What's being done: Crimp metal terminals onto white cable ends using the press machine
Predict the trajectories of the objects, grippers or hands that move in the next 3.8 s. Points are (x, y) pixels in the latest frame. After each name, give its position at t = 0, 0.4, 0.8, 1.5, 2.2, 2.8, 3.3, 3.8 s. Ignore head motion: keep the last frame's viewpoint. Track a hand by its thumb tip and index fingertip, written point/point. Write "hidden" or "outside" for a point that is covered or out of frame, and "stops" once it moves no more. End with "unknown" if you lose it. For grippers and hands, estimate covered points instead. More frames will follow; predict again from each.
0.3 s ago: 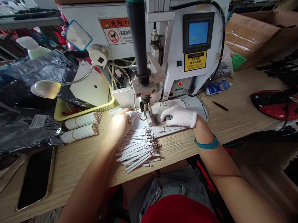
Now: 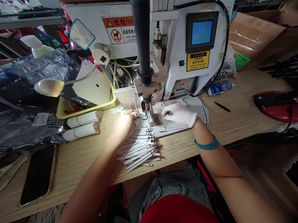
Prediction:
white strip: hidden hidden (133, 116) (140, 117) (140, 118) (141, 118) (153, 120) (166, 133)
left hand: (134, 121)/(137, 121) (136, 118)/(140, 118) (132, 121)/(133, 126) (142, 121)/(139, 124) (139, 123)/(142, 124) (138, 123)/(140, 124) (140, 121)/(138, 124) (130, 123)/(136, 122)
right hand: (165, 117)/(164, 119) (163, 110)/(160, 109) (160, 110)/(160, 110) (152, 117)/(151, 114) (152, 117)/(153, 114) (152, 118)/(153, 113) (167, 113)/(168, 108) (165, 126)/(164, 128)

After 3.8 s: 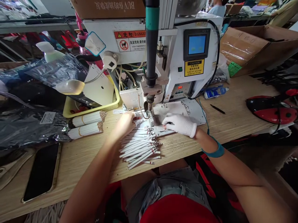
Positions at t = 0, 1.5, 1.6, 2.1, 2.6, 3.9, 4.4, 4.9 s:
white strip: hidden (142, 117) (142, 118) (142, 117) (148, 116) hidden hidden hidden
left hand: (133, 123)/(138, 122) (142, 122)/(140, 124) (142, 122)/(140, 123) (143, 122)/(140, 122) (143, 122)/(141, 123) (142, 121)/(142, 120) stops
right hand: (165, 126)/(165, 127) (152, 115)/(153, 114) (152, 115)/(153, 114) (152, 115)/(154, 114) (157, 110)/(157, 108) (160, 109)/(160, 109) (152, 116)/(152, 112) (152, 116)/(153, 112)

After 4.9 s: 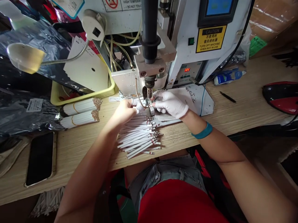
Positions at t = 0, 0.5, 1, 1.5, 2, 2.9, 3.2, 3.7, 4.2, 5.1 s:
white strip: hidden hidden hidden (135, 112) (136, 108) (140, 107) (140, 107) (140, 107) hidden hidden
left hand: (138, 112)/(138, 112) (138, 112)/(139, 112) (140, 112)/(139, 113) (134, 116)/(139, 114) (137, 111)/(137, 112) (142, 111)/(140, 114) (141, 112)/(140, 113) (143, 111)/(141, 113) (131, 107)/(133, 106) (134, 110)/(141, 109)
right hand: (152, 105)/(153, 101) (152, 105)/(152, 101) (153, 104)/(154, 100) (173, 100)/(171, 102) (160, 102)/(160, 102) (151, 105)/(153, 102) (152, 105)/(153, 101) (151, 104)/(153, 102) (168, 95)/(166, 95) (161, 96)/(160, 98)

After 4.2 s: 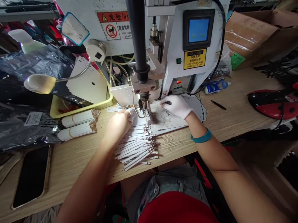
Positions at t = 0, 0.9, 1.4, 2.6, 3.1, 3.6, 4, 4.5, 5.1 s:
white strip: hidden hidden hidden hidden hidden (130, 112) (137, 116) stops
left hand: (129, 117)/(130, 116) (132, 120)/(139, 118) (131, 117)/(134, 118) (158, 156)/(159, 158) (148, 149)/(150, 145) (129, 119)/(133, 120) (139, 121)/(137, 124) (138, 122)/(135, 124) (138, 121)/(138, 123)
right hand: (164, 104)/(161, 105) (157, 106)/(156, 108) (159, 109)/(158, 108) (165, 153)/(165, 155) (172, 135)/(171, 133) (158, 113)/(159, 114) (154, 115)/(154, 113) (150, 116)/(150, 113) (149, 116)/(151, 112)

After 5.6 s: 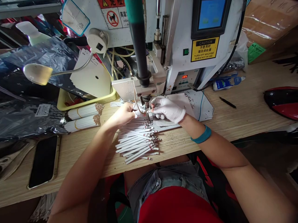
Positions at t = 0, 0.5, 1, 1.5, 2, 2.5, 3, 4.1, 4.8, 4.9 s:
white strip: hidden hidden (134, 111) (136, 110) (139, 112) (140, 112) (140, 112) hidden hidden hidden
left hand: (138, 117)/(141, 118) (139, 116)/(138, 118) (136, 116)/(138, 116) (137, 113)/(137, 114) (141, 116)/(138, 119) (140, 117)/(137, 118) (137, 117)/(137, 117) (126, 126)/(141, 121) (186, 137)/(182, 120) (188, 138)/(182, 119)
right hand: (151, 111)/(153, 107) (157, 107)/(157, 104) (172, 109)/(171, 111) (154, 103)/(156, 103) (152, 110)/(153, 108) (151, 112)/(152, 108) (152, 112)/(153, 107) (197, 104)/(193, 96) (195, 102)/(191, 103) (195, 102)/(192, 103)

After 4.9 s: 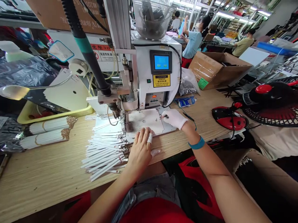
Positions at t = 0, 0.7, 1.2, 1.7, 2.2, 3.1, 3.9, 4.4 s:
right hand: (164, 117)/(162, 119) (161, 116)/(160, 117) (163, 117)/(162, 118) (163, 115)/(162, 115) (163, 108)/(163, 108) (154, 114)/(153, 110) (155, 116)/(149, 113) (150, 112)/(150, 113)

